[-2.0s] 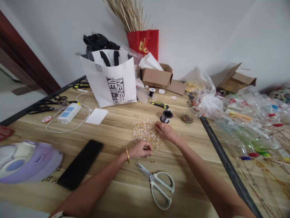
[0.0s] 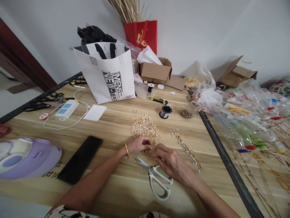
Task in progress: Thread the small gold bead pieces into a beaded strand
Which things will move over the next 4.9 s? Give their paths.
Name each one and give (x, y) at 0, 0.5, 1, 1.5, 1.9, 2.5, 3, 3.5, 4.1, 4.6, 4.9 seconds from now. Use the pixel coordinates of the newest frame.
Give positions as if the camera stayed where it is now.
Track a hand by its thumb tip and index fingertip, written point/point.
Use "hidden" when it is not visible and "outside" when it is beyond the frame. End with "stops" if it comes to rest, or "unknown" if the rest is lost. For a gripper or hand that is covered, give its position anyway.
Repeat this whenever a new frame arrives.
left hand: (155, 149)/(151, 149) (154, 148)/(151, 148) (154, 148)/(150, 148) (155, 148)/(150, 148) (155, 148)/(150, 148) (154, 148)/(151, 148) (153, 149)/(152, 149) (154, 149)/(152, 150) (155, 146)/(151, 148) (155, 144)/(151, 146) (155, 142)/(152, 145)
right hand: (156, 158)/(151, 161) (160, 148)/(157, 150) (157, 151)/(156, 154) (157, 152)/(157, 155) (157, 152)/(156, 155) (157, 152)/(156, 155) (155, 151)/(154, 153) (155, 149)/(154, 152) (155, 149)/(153, 150) stops

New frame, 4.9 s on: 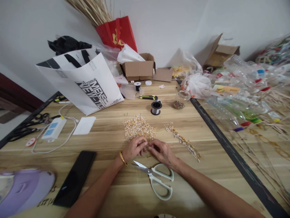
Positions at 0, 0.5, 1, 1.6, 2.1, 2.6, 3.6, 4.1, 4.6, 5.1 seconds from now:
left hand: (148, 143)/(147, 146) (149, 145)/(147, 148) (149, 144)/(147, 147) (149, 146)/(147, 149) (146, 150)/(147, 151) (147, 156)/(148, 157) (144, 148)/(143, 150) (149, 146)/(148, 147) (147, 146)/(147, 148) (143, 146)/(144, 148)

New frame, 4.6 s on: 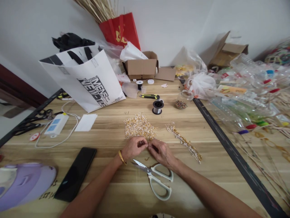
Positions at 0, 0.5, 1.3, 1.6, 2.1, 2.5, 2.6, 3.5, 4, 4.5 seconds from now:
left hand: (147, 145)/(147, 148) (143, 145)/(144, 147) (143, 143)/(143, 145) (143, 141)/(142, 142) (144, 141)/(143, 141) (141, 143)/(146, 145) (142, 144)/(146, 146) (146, 145)/(145, 147) (146, 147)/(146, 148) (145, 145)/(144, 146)

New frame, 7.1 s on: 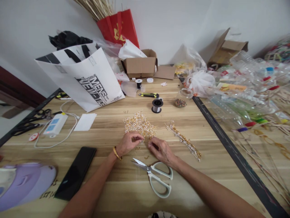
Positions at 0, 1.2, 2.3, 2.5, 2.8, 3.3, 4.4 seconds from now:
left hand: (141, 140)/(144, 140) (147, 143)/(146, 144) (148, 142)/(147, 144) (149, 142)/(148, 144) (150, 143)/(149, 145) (150, 144)/(149, 146) (148, 146)/(148, 146)
right hand: (150, 145)/(149, 148) (149, 145)/(149, 147) (155, 143)/(150, 141) (154, 144)/(149, 142) (156, 142)/(154, 141) (150, 146)/(150, 144) (151, 145)/(149, 146)

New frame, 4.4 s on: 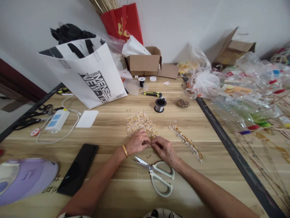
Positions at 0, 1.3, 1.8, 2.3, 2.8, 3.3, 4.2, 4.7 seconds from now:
gold and white beaded strand bundle: (186, 141) (186, 141) (186, 141) (186, 141) (186, 141) (186, 141) (186, 141) (179, 131)
left hand: (150, 145)/(150, 145) (153, 142)/(152, 144) (153, 142)/(151, 145) (153, 141)/(151, 145) (153, 139)/(150, 142) (155, 142)/(151, 144) (151, 141)/(150, 144) (150, 140)/(149, 143)
right hand: (153, 144)/(151, 146) (154, 145)/(153, 142) (153, 145)/(152, 141) (153, 144)/(152, 144) (154, 143)/(152, 144) (153, 144)/(152, 144) (154, 144)/(152, 144) (173, 135)/(170, 133)

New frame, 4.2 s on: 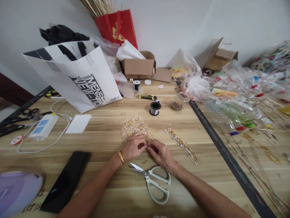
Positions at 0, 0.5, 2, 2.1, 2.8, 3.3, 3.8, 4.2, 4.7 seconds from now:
gold and white beaded strand bundle: (181, 144) (173, 134) (193, 151) (192, 152) hidden hidden (215, 181) stops
thin thread with small gold beads: (147, 146) (146, 144) (146, 145) (146, 145) (145, 144) (145, 144) (146, 144) (145, 142) (143, 141)
left hand: (146, 145)/(145, 149) (145, 145)/(144, 148) (145, 143)/(144, 147) (145, 143)/(144, 147) (145, 143)/(144, 148) (145, 144)/(144, 147) (145, 144)/(144, 148) (145, 144)/(144, 147) (143, 140)/(143, 143)
right hand: (149, 148)/(148, 149) (169, 139)/(165, 137) (192, 155)/(192, 147) (186, 153)/(185, 146) (208, 172)/(206, 170) (205, 172)/(205, 172) (191, 158)/(188, 156) (156, 142)/(151, 136) (142, 144)/(141, 141)

